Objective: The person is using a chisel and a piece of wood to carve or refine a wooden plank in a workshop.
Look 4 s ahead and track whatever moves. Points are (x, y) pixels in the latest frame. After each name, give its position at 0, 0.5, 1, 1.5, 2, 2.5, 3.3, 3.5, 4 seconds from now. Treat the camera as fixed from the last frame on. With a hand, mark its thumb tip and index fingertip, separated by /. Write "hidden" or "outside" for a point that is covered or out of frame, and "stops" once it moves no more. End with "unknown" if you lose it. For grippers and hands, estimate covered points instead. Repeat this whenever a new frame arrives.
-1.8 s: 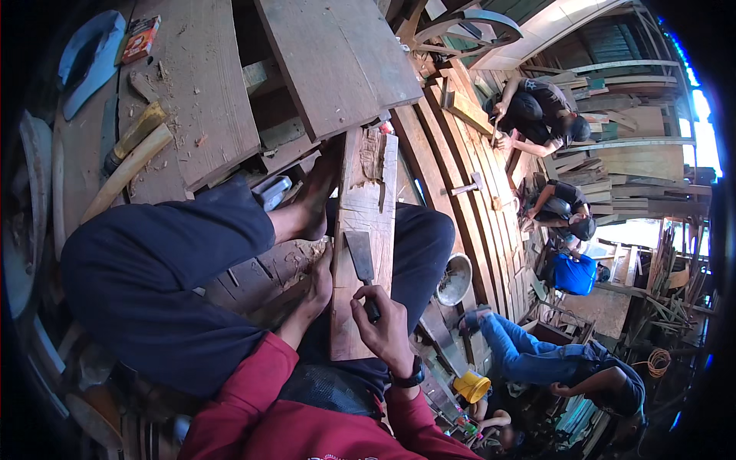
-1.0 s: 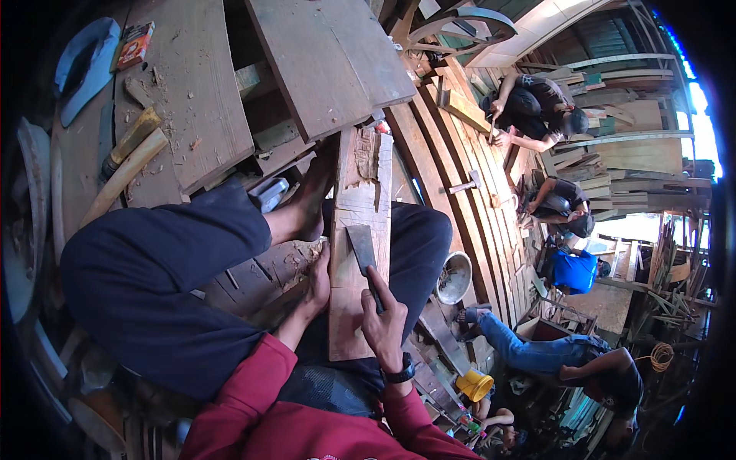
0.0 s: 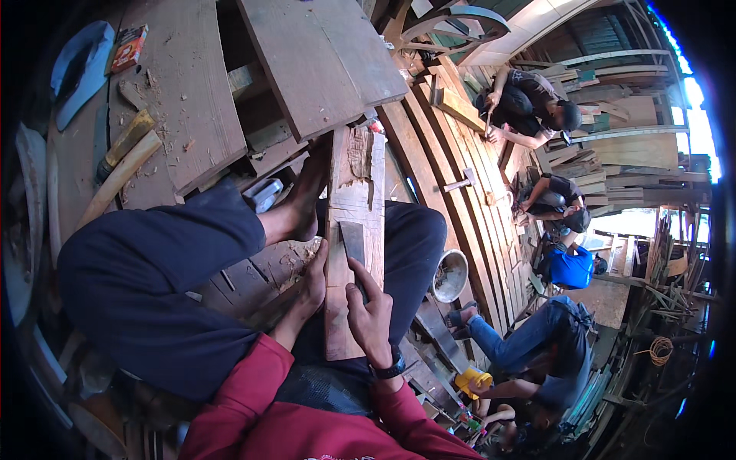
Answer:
wide flat chisel with dark handle: (357, 263) (350, 261) (377, 243) (384, 219) (394, 220) (380, 219) (381, 220) (388, 224) (396, 230)
left hand: (319, 242)/(339, 240) (324, 250)/(340, 250) (334, 249)/(349, 248) (338, 255)/(347, 258) (338, 254)/(347, 254) (337, 255)/(347, 251) (333, 257)/(341, 263) stops
right hand: (352, 284)/(352, 259) (351, 279)/(348, 257) (391, 242)/(394, 223) (420, 201)/(415, 185) (431, 203)/(431, 200) (421, 205)/(424, 203) (422, 209)/(423, 207) (428, 213)/(429, 211) (436, 223)/(437, 220)

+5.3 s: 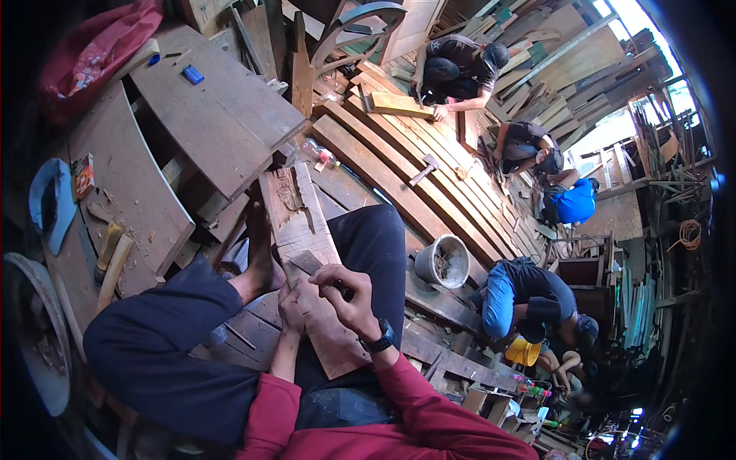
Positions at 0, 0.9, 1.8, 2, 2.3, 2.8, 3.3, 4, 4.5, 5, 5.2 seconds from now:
wide flat chisel with dark handle: (323, 275) (312, 275) (305, 278) (312, 275) (330, 292) (339, 297) (337, 312) (337, 297) (331, 288) (326, 284) (325, 284)
left hand: (297, 281)/(305, 270) (302, 277)/(307, 268) (293, 284)/(294, 271) (299, 281)/(300, 269) (293, 282)/(299, 272) (291, 278)/(297, 281) (285, 281)/(295, 282) (288, 278)/(302, 276) stops
right hand: (327, 288)/(318, 282) (327, 293)/(324, 281) (317, 301)/(317, 281) (321, 299)/(321, 280) (338, 316)/(338, 292) (350, 323)/(348, 298) (343, 336)/(339, 304) (344, 316)/(337, 293) (338, 302)/(331, 283) (334, 300)/(326, 281) (331, 302)/(323, 281)

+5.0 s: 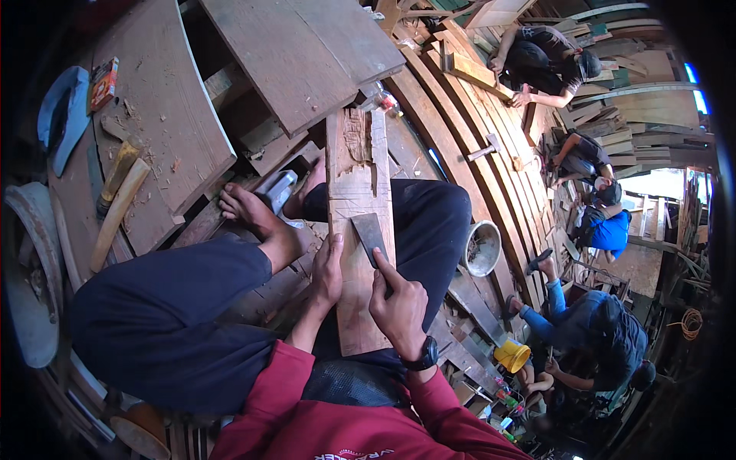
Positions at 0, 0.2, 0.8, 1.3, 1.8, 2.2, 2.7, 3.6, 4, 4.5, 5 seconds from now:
wide flat chisel with dark handle: (376, 254) (375, 254) (376, 252) (386, 237) (395, 221) (400, 219) (408, 211) (405, 222) (398, 221) (400, 219) (399, 212)
right hand: (381, 274)/(378, 251) (377, 275)/(374, 250) (376, 275)/(378, 249) (389, 258)/(392, 228) (402, 238)/(402, 210) (411, 227)/(408, 207) (419, 211)/(413, 195) (415, 235)/(409, 211) (409, 234)/(403, 210) (411, 230)/(404, 208) (409, 217)/(403, 202)

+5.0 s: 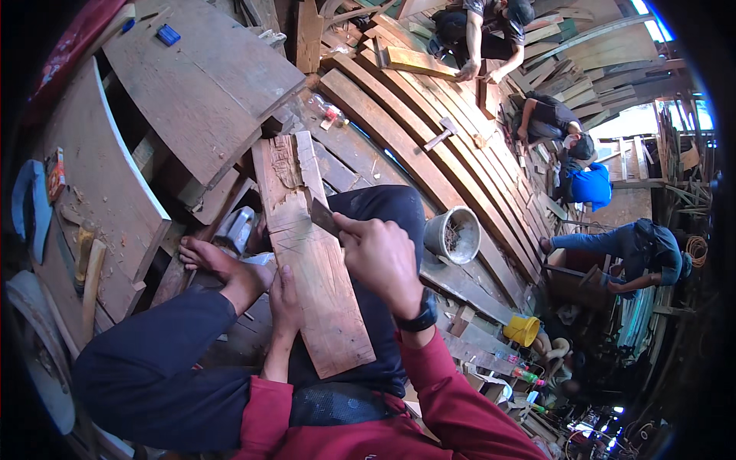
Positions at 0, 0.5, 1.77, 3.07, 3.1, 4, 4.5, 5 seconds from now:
wide flat chisel with dark handle: (338, 230) (323, 234) (346, 234) (335, 233) (334, 230) (349, 233) (344, 229) (328, 231)
right hand: (348, 233)/(341, 218) (337, 250)/(327, 225) (357, 243)/(348, 222) (350, 248)/(342, 224) (348, 245)/(340, 222) (362, 241)/(352, 220) (353, 229)/(345, 215) (346, 253)/(331, 219)

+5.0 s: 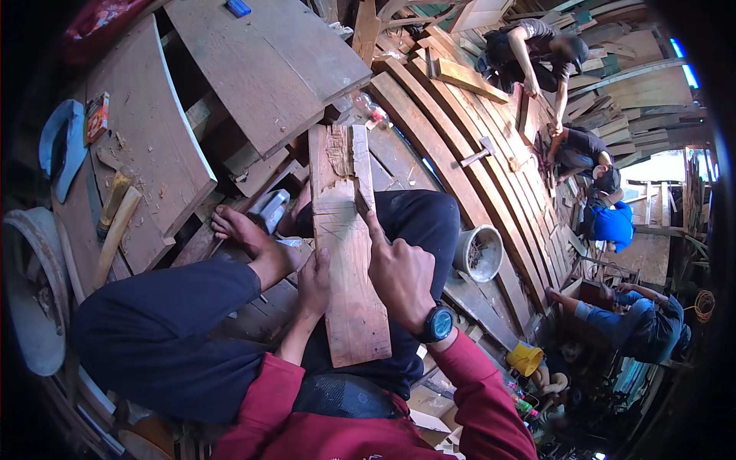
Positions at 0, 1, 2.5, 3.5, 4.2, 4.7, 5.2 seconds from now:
wide flat chisel with dark handle: (369, 223) (378, 225) (383, 224) (381, 232) (383, 232) (374, 224) (377, 231)
right hand: (383, 247)/(374, 211) (384, 244)/(359, 208) (393, 228)/(385, 211) (393, 240)/(387, 221) (397, 245)/(389, 222) (388, 239)/(379, 215) (385, 245)/(379, 220)

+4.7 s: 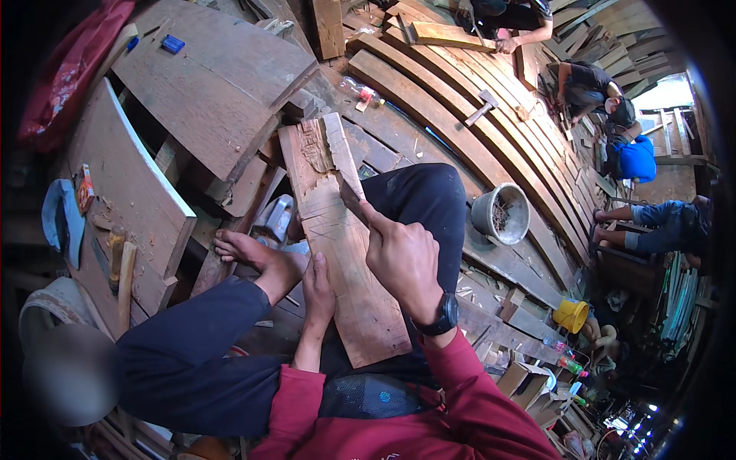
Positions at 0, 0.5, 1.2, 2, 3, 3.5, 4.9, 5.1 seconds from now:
right hand: (382, 230)/(368, 207) (381, 237)/(370, 211) (377, 230)/(369, 206) (375, 232)/(365, 207) (373, 238)/(362, 209) (374, 243)/(363, 212) (378, 224)/(369, 198) (376, 232)/(366, 202)

